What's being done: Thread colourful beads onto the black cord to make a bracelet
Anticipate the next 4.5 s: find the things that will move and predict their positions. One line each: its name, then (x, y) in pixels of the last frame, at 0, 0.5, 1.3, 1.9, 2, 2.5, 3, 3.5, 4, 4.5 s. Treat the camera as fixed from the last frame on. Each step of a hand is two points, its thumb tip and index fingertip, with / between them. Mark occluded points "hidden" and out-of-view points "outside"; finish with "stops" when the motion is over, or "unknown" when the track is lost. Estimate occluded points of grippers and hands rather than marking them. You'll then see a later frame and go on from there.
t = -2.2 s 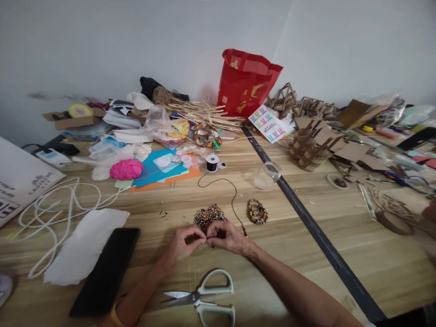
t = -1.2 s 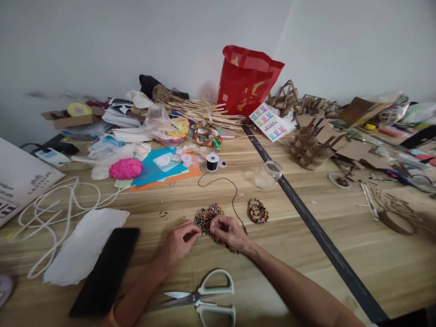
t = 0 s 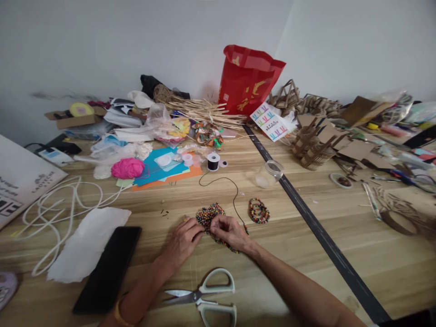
right hand: (210, 230)/(214, 232) (210, 230)/(214, 232) (209, 235)/(214, 236) stops

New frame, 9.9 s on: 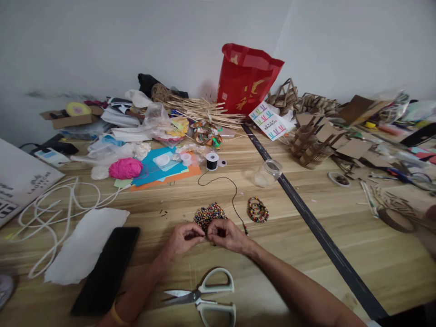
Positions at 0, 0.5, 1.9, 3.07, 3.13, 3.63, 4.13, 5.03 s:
black cord strung with colourful beads: (213, 243) (213, 243) (218, 247) (225, 244) (224, 245) (200, 258) (192, 263) (187, 266)
left hand: (203, 239)/(203, 238) (203, 239)/(205, 238) (205, 239)/(202, 240) (198, 233)/(194, 235) (198, 233)/(193, 236) (175, 237)/(170, 238) (189, 231)/(187, 234) (181, 221)/(179, 224)
right hand: (209, 238)/(210, 240) (208, 238)/(210, 240) (212, 234)/(214, 234) (247, 224)/(246, 226) (245, 228)/(243, 228) (231, 253)/(233, 257) (215, 263)/(219, 263) (214, 258)/(214, 257)

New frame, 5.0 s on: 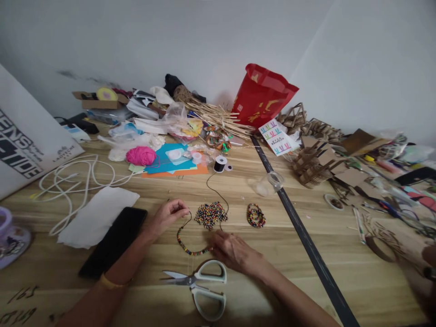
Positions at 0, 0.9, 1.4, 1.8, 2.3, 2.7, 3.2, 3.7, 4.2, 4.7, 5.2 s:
left hand: (189, 211)/(186, 213) (207, 227)/(206, 229) (196, 232)/(198, 234) (197, 238)/(198, 241) (199, 235)/(199, 239) (197, 240)/(200, 241) (199, 239)/(202, 241) (200, 237)/(201, 240) stops
right hand: (213, 249)/(213, 248) (202, 242)/(195, 236) (209, 242)/(201, 237) (208, 245)/(203, 241) (210, 244)/(208, 245) (211, 240)/(209, 245) (210, 241)/(208, 243) (211, 239)/(208, 238) (210, 239)/(210, 240) stops

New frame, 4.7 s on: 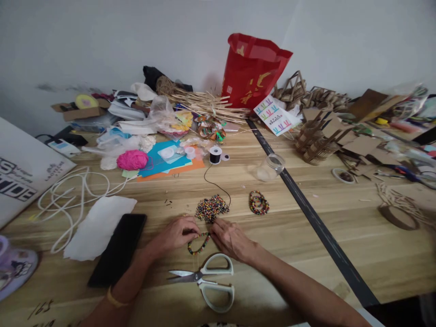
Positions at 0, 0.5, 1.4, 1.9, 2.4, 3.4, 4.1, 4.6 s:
left hand: (198, 234)/(200, 239) (199, 234)/(201, 239) (196, 235)/(198, 241) (193, 235)/(196, 240) (191, 237)/(193, 241) (189, 239)/(192, 245) (185, 242)/(191, 246) (186, 241)/(190, 245)

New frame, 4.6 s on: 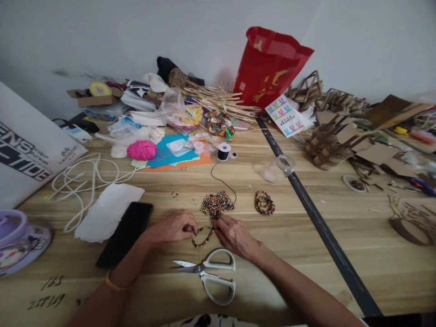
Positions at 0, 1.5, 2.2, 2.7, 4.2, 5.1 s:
black cord strung with colourful beads: (201, 244) (203, 243) (203, 243) (203, 243) (204, 242) (208, 236)
left hand: (191, 234)/(194, 238) (190, 232)/(194, 239) (191, 234)/(194, 238) (191, 233)/(194, 236) (190, 241)/(197, 244) (200, 242)/(202, 245)

